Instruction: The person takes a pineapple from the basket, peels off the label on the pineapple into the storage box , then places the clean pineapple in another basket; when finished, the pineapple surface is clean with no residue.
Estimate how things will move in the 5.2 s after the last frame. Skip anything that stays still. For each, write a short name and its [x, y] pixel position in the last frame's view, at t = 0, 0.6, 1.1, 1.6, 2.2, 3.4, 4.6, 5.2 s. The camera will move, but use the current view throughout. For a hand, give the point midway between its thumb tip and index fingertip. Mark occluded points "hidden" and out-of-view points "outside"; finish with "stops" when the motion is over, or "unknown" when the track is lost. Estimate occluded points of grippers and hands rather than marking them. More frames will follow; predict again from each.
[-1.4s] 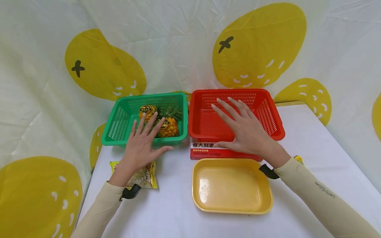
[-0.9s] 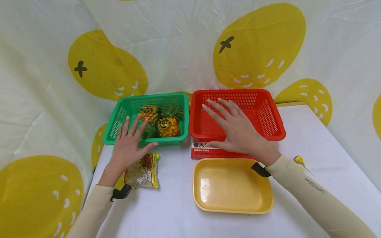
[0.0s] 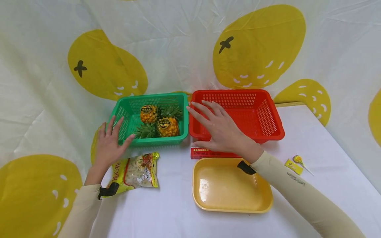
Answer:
left hand: [130, 127] [120, 126] [118, 127] stops
right hand: [193, 127] [180, 125] [172, 124] [168, 122] [165, 123] [163, 126] stops

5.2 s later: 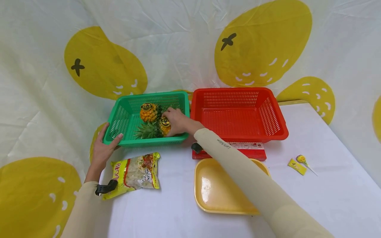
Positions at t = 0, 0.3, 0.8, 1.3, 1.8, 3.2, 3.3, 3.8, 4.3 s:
small pineapple: [162, 128] [162, 127] [161, 124] [160, 123] [159, 130] [161, 169] [162, 170] [166, 174] [168, 176]
black and gold label: [166, 122] [166, 121] [167, 116] [167, 114] [167, 122] [169, 160] [169, 161] [172, 164] [174, 167]
right hand: [166, 127] [166, 126] [167, 122] [167, 121] [165, 129] [168, 166] [169, 168] [172, 172] [174, 175]

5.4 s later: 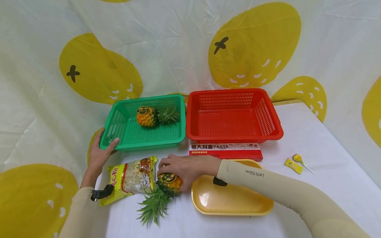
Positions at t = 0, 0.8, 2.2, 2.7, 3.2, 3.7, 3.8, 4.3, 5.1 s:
left hand: [110, 134] [114, 145] [159, 169] [166, 176] [170, 180] stops
right hand: [171, 185] [170, 185] [172, 184] [175, 182] [175, 181] [175, 181] [175, 181] [173, 176] [176, 172]

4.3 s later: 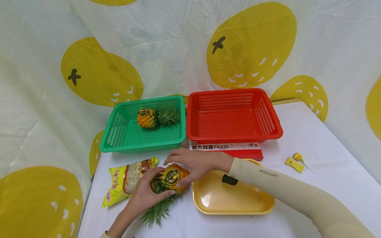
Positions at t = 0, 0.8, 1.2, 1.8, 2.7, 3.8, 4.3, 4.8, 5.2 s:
black and gold label: [172, 177] [172, 177] [172, 177] [172, 177] [177, 177] [202, 178] [205, 187] [207, 190] [208, 191]
right hand: [174, 177] [177, 172] [179, 172] [178, 174] [185, 175] [209, 174] [214, 182] [216, 186] [217, 187]

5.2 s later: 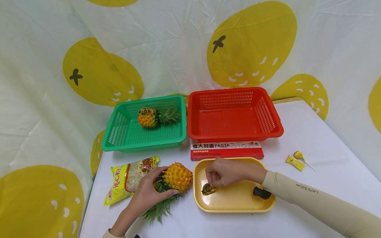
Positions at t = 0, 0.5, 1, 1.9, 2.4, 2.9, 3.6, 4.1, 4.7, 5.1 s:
right hand: [217, 185] [218, 183] [217, 184] [207, 179] [195, 170] [183, 170] [178, 177] stops

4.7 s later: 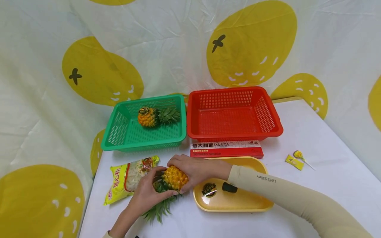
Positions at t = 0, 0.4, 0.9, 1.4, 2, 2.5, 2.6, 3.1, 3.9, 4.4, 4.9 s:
left hand: [175, 179] [164, 171] [128, 146] [109, 137] [113, 136] stops

